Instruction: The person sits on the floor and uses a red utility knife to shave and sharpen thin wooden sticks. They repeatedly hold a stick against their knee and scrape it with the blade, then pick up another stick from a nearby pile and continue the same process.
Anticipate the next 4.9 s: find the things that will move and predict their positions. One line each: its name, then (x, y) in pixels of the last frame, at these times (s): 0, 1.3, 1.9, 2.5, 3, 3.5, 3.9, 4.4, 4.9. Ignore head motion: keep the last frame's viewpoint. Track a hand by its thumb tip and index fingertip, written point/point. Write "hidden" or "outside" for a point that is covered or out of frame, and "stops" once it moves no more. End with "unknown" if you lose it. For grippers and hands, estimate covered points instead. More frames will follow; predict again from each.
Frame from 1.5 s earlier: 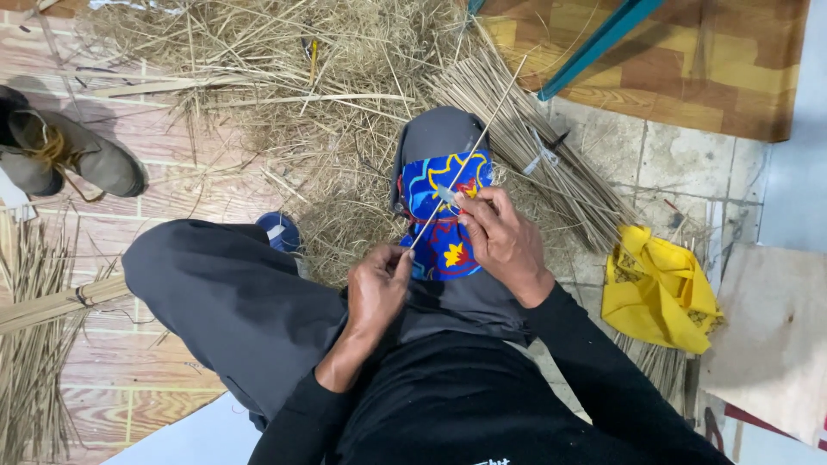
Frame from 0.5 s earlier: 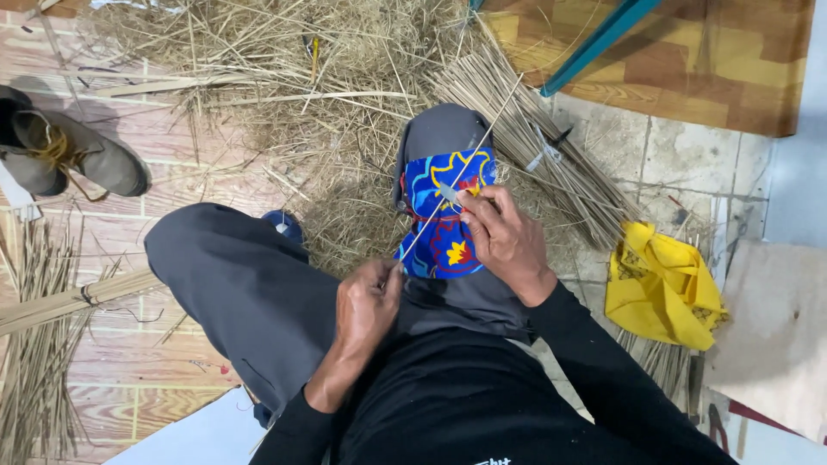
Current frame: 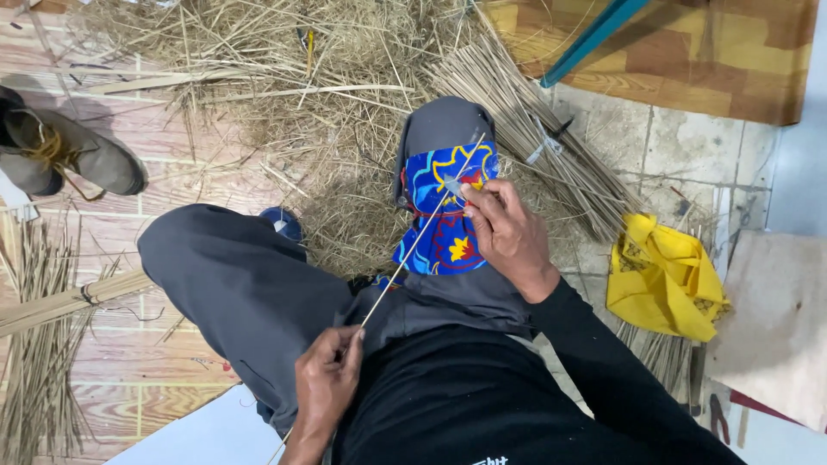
red utility knife: (468, 198) (467, 250) (519, 159) (474, 166) (460, 199) (438, 204) (458, 156) (532, 162) (452, 173)
long thin wooden stick: (385, 291) (481, 139) (489, 153) (457, 118) (447, 134) (403, 182) (444, 109) (371, 182) (409, 185)
left hand: (358, 337)/(357, 331) (414, 262)/(416, 263) (398, 285)/(407, 288) (392, 270)/(405, 272) (381, 273)/(395, 274) (386, 233)/(399, 238) (385, 242)/(393, 244) (218, 256)/(229, 248) (226, 77)/(206, 49)
right hand: (469, 209)/(466, 189) (434, 233)/(430, 230) (502, 139)/(491, 138) (447, 150)/(443, 149) (431, 168)/(428, 166) (405, 180)/(408, 178) (432, 135)/(432, 138) (501, 142)/(503, 135) (412, 182)/(408, 185)

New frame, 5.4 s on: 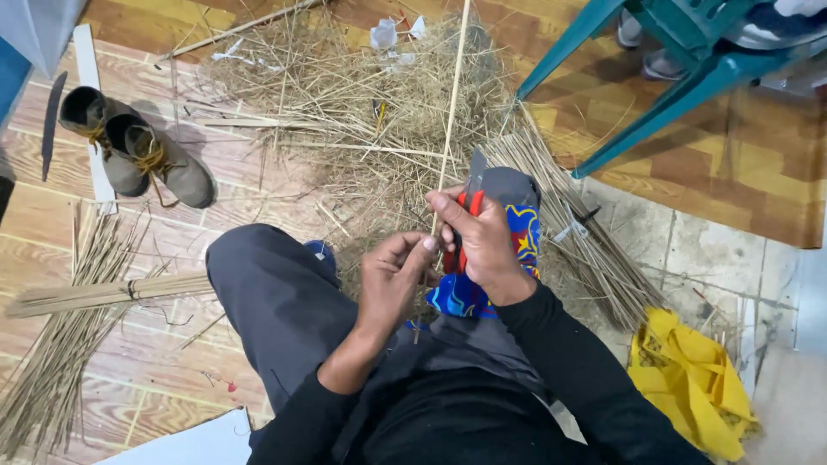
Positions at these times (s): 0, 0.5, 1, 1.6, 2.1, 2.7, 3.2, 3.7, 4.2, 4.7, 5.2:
red utility knife: (467, 213) (471, 218) (502, 247) (488, 250) (487, 251) (492, 250) (507, 242) (501, 248) (493, 249) (501, 242) (500, 244)
long thin wooden stick: (450, 129) (468, 142) (530, 169) (526, 172) (521, 178) (520, 190) (511, 210) (529, 190) (519, 191) stops
left hand: (430, 240)/(434, 241) (422, 254)/(428, 257) (457, 264)/(460, 270) (465, 254)/(469, 262) (464, 258)/(467, 264) (443, 290)/(447, 296) (411, 334)/(415, 341) (473, 251)/(474, 257) (468, 252)/(470, 260) (449, 278)/(449, 291) (445, 291)/(448, 291)
right hand: (435, 193)/(433, 198) (441, 202)/(444, 207) (502, 255)/(497, 234) (491, 262)/(482, 245) (487, 262)/(483, 247) (491, 262)/(485, 243) (508, 253)/(505, 233) (502, 257)/(495, 241) (497, 258)/(489, 241) (502, 253)/(496, 233) (501, 255)/(495, 235)

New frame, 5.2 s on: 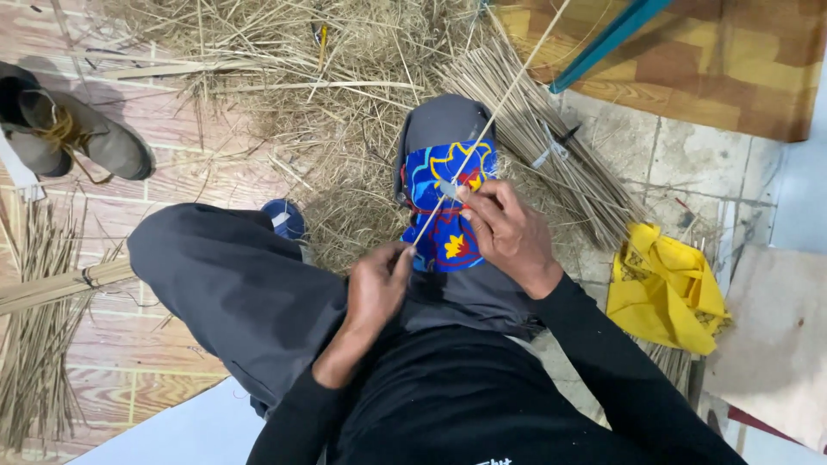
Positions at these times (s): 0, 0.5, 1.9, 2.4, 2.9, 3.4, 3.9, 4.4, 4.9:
red utility knife: (463, 199) (461, 198) (471, 198) (479, 192) (502, 197) (463, 203) (468, 197) (499, 187) (425, 266)
long thin wooden stick: (482, 134) (486, 129) (473, 167) (404, 261) (414, 248) (490, 133) (472, 164) (325, 321) (203, 273)
left hand: (411, 254)/(415, 253) (430, 227)/(430, 229) (357, 336)/(355, 331) (292, 428)/(293, 430) (327, 401)/(328, 396) (419, 230)/(423, 237) (348, 327)/(352, 327) (213, 459)/(223, 462) (195, 329)/(201, 324)
right hand: (466, 211)/(456, 189) (464, 212)/(456, 191) (474, 211)/(469, 189) (480, 205)/(477, 183) (498, 206)/(496, 183) (469, 212)/(458, 194) (474, 210)/(469, 191) (497, 194)/(499, 170) (434, 276)/(435, 267)

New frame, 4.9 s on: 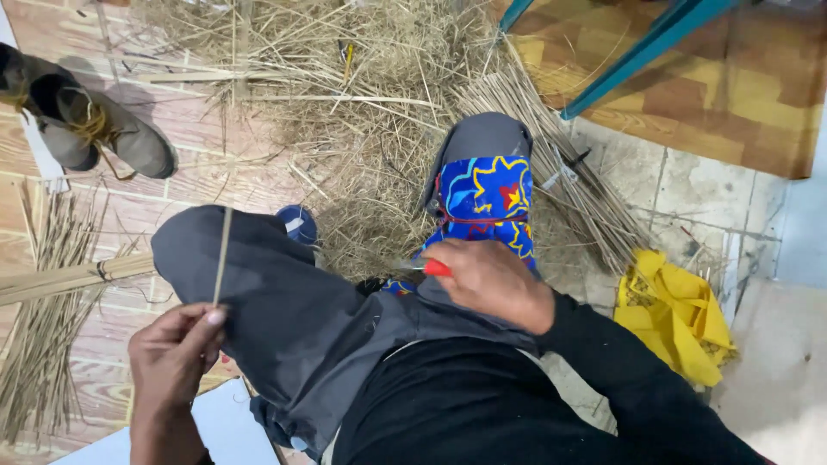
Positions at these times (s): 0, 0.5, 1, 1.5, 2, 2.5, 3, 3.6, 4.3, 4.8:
red utility knife: (434, 267) (419, 161) (587, 39) (612, 53) (641, 51) (638, 58) (610, 74) (631, 29) (611, 35) outside
long thin wooden stick: (222, 261) (455, 109) (318, 113) (303, 141) (272, 151) (268, 155) (255, 156) (255, 81) (224, 97) outside
left hand: (209, 314)/(215, 310) (256, 224)/(264, 217) (102, 210)/(93, 208) (32, 234)/(22, 237) outside outside outside outside outside outside
right hand: (442, 277)/(443, 269) (415, 145)/(395, 133) (552, 43)/(546, 20) (580, 49)/(571, 31) (593, 51)/(598, 31) (599, 50)/(602, 35) (578, 71)/(581, 60) (606, 12)/(620, 22) (577, 28)/(588, 22) outside

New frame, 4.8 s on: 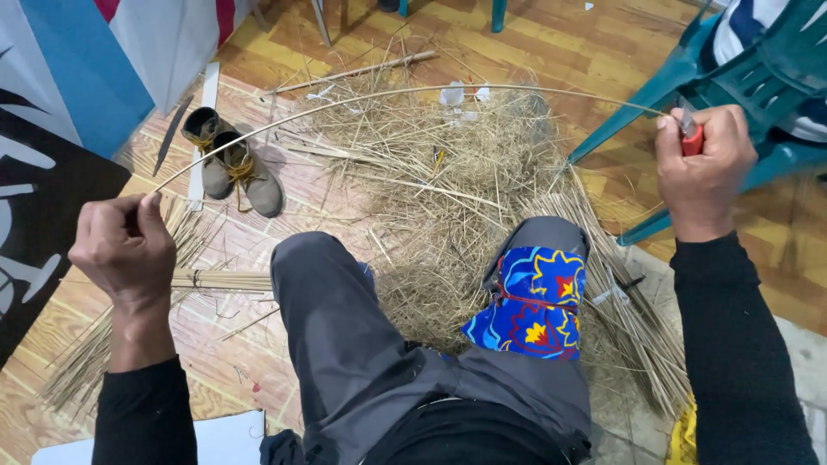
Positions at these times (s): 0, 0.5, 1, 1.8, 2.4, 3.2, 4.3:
red utility knife: (690, 133) (696, 114) (704, 111) (643, 171) (551, 193) stops
long thin wooden stick: (403, 90) (413, 60) (408, 43) (380, 209) (428, 173) (476, 136) (469, 148)
left hand: (143, 190)/(139, 208) (158, 190)/(154, 213) (155, 178)/(152, 197) (150, 236)/(138, 236) (258, 275)/(252, 272) (334, 315)/(328, 311) (327, 327)/(324, 328)
right hand: (671, 117)/(686, 137) (677, 93)/(695, 119) (683, 87)/(700, 112) (614, 189)/(618, 188) (532, 192)/(533, 191) (535, 189)/(534, 183) (539, 191)/(541, 189)

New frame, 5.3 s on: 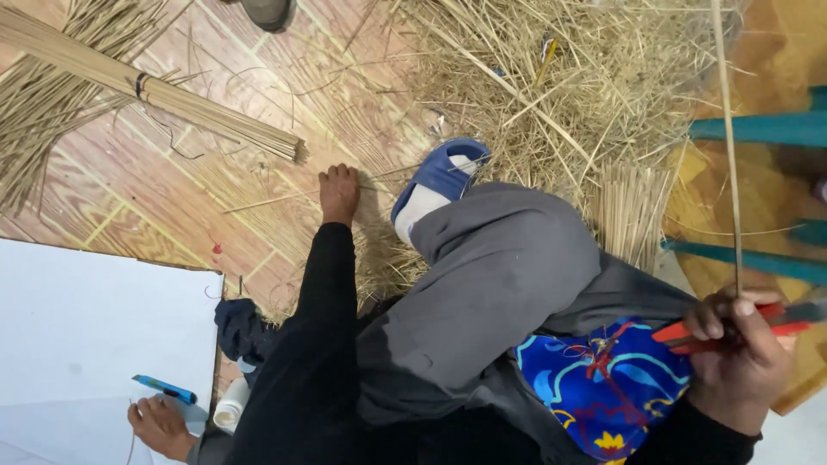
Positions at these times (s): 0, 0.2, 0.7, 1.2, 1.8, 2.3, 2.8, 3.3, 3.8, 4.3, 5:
red utility knife: (737, 325) (744, 323) (734, 335) (743, 344) (760, 343) (766, 352) (765, 356) (695, 308) (694, 284) (656, 228) (740, 231)
long thin wooden stick: (729, 149) (738, 152) (744, 176) (754, 183) (733, 170) (759, 181) (769, 185) (625, 121) (676, 205) (648, 142) (756, 161)
thin wooden stick: (320, 190) (339, 207) (281, 220) (182, 240) (404, 325) (499, 245) (531, 235) (548, 154) (672, 218) (637, 155) (763, 175)
left hand: (351, 178)/(349, 176) (342, 195)/(338, 191) (291, 197)/(291, 194) (196, 166)/(196, 167) (365, 119)/(370, 118) (417, 116)/(410, 101) (434, 104)/(445, 94) (547, 69)/(580, 38) (742, 61)/(723, 134) (654, 73)/(692, 82) (334, 188)/(331, 187)
right hand: (742, 304)/(751, 296) (742, 303)/(748, 300) (736, 312)/(740, 313) (753, 319)/(753, 318) (744, 321)/(746, 320) (749, 328)/(751, 331) (750, 333)/(751, 334) (674, 288)/(677, 281) (648, 263)/(646, 230) (615, 222)/(605, 218) (698, 203)/(692, 200)

